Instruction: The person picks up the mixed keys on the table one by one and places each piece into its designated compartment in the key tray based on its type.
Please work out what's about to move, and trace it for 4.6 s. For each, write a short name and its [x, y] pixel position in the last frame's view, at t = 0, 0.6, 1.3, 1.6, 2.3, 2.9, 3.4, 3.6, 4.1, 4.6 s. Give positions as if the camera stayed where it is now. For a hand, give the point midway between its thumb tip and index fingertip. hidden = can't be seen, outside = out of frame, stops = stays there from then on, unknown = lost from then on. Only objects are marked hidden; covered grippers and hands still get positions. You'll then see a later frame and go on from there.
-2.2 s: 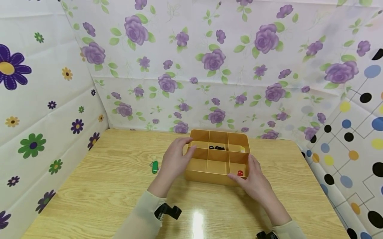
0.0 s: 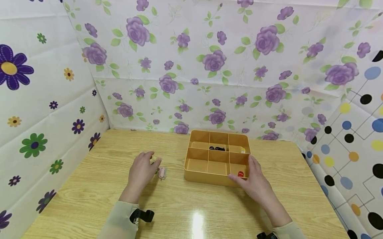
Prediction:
left hand: [156, 155] [154, 161] [154, 165] [154, 165] [154, 166] [153, 166] stops

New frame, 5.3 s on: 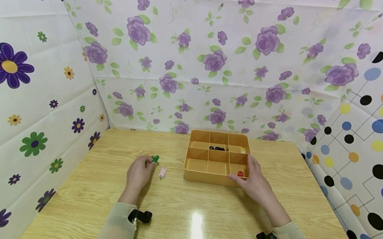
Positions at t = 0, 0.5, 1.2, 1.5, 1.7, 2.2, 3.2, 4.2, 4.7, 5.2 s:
key with green tag: [155, 159] [158, 156] [161, 152] [166, 150] [169, 147] [178, 143] [197, 139] [214, 143] [219, 145] [221, 145]
left hand: [153, 162] [156, 159] [159, 154] [162, 150] [167, 148] [175, 143] [193, 140] [209, 143] [213, 144] [216, 145]

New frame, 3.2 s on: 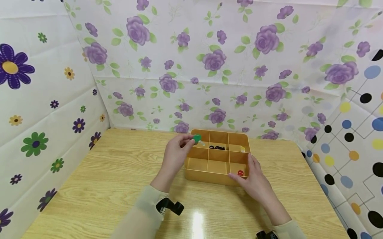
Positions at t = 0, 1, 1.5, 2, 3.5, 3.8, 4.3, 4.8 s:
key with green tag: [197, 139] [214, 142] [219, 144] [221, 144] [222, 149] [221, 151] [221, 156] [216, 169]
left hand: [193, 139] [209, 142] [213, 143] [215, 144] [217, 148] [217, 149] [216, 149] [213, 147]

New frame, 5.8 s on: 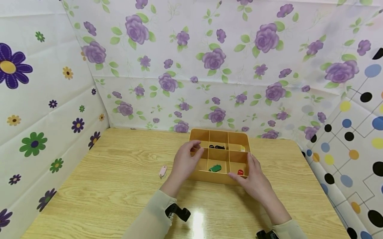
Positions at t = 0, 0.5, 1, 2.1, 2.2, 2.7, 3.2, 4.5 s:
left hand: [200, 145] [193, 146] [183, 148] [165, 156] [164, 157] [161, 161] [162, 164] [162, 171]

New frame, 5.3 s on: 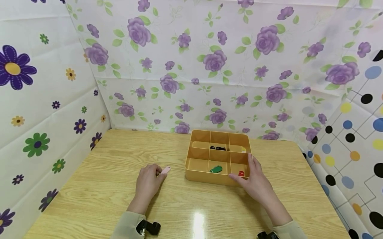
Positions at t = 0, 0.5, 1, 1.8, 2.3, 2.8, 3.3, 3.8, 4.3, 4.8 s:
key with pink tag: [165, 171] [166, 171] [166, 170] [167, 166] [166, 160] [169, 156] [175, 150] [183, 146] [192, 145] [196, 145]
left hand: [163, 172] [164, 172] [163, 171] [162, 167] [161, 161] [164, 157] [169, 153] [178, 149] [186, 148] [190, 147]

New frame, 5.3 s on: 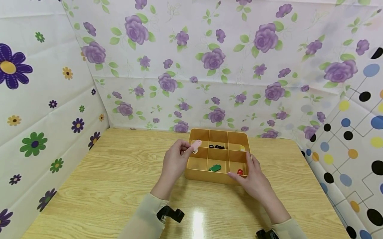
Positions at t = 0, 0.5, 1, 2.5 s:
key with pink tag: [196, 145] [197, 145] [197, 146] [197, 167]

